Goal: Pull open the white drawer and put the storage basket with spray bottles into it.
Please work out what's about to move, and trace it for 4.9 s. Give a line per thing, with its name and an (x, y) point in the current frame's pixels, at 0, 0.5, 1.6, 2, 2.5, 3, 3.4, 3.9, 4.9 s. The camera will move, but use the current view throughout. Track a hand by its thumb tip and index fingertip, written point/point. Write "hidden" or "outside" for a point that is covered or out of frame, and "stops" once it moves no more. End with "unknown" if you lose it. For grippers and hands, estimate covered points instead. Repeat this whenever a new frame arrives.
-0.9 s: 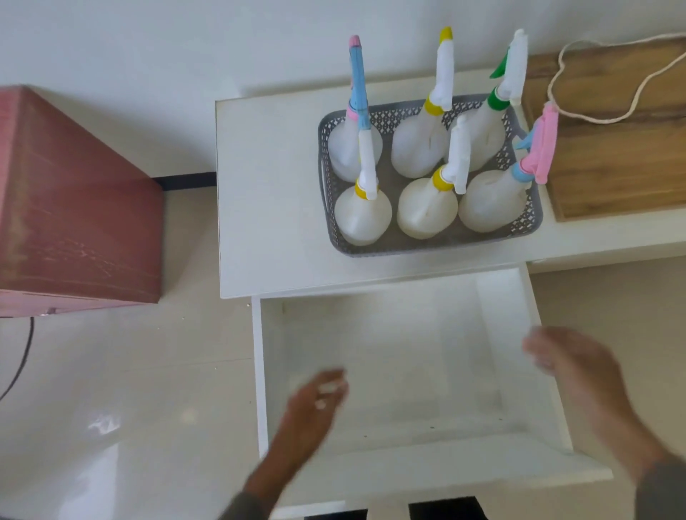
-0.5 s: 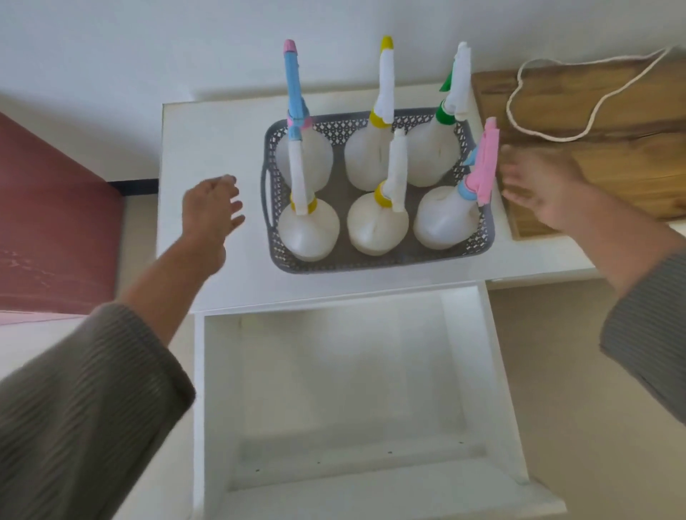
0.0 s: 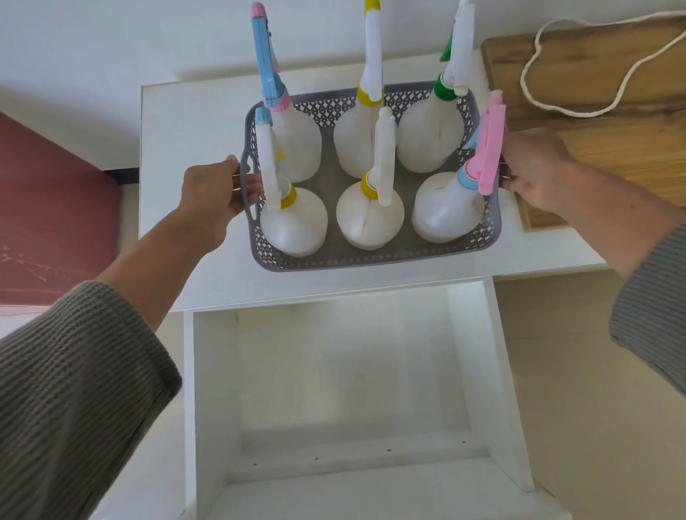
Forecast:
gray basket with six spray bottles: (371, 180) (370, 177) (353, 297) (338, 415) (334, 418) (349, 385) stops
left hand: (231, 160)/(248, 170) (249, 170)/(261, 166) (203, 285)/(226, 274) (190, 402)/(213, 388) (214, 411)/(235, 400) (256, 386)/(271, 378) (261, 379)/(273, 373) (266, 378)/(275, 372) (259, 425)/(259, 413)
right hand: (481, 145)/(476, 147) (478, 134)/(477, 136) (499, 260)/(481, 260) (469, 370)/(450, 384) (444, 393)/(426, 409) (438, 360)/(421, 375) (437, 355)/(416, 373) (435, 354)/(415, 371) (455, 406)/(442, 413)

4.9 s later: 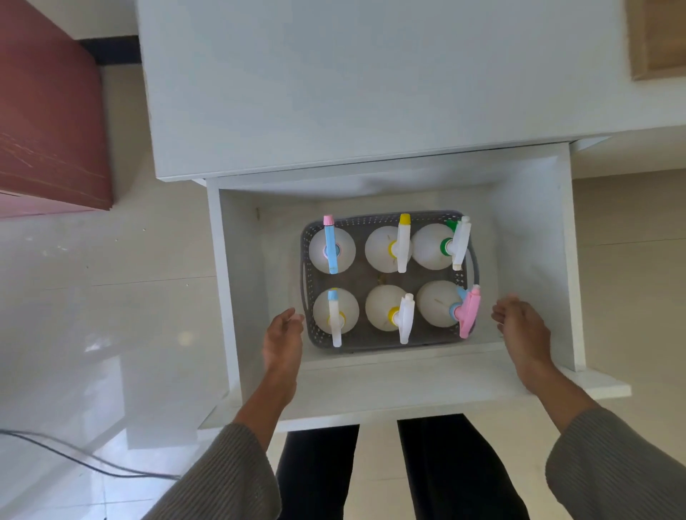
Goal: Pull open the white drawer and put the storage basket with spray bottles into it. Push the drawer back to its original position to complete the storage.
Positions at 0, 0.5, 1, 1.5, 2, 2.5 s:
white drawer: (397, 289) (397, 289) (404, 297) (402, 275) (397, 235) (391, 210)
left hand: (298, 317)/(295, 308) (369, 429)/(361, 386) (393, 463)/(372, 409) (393, 443)/(369, 386) (384, 387)/(364, 331) (379, 322)/(359, 263)
right hand: (509, 296)/(491, 305) (455, 406)/(463, 372) (434, 454)/(446, 404) (427, 435)/(445, 380) (419, 379)/(439, 321) (413, 320)/(430, 250)

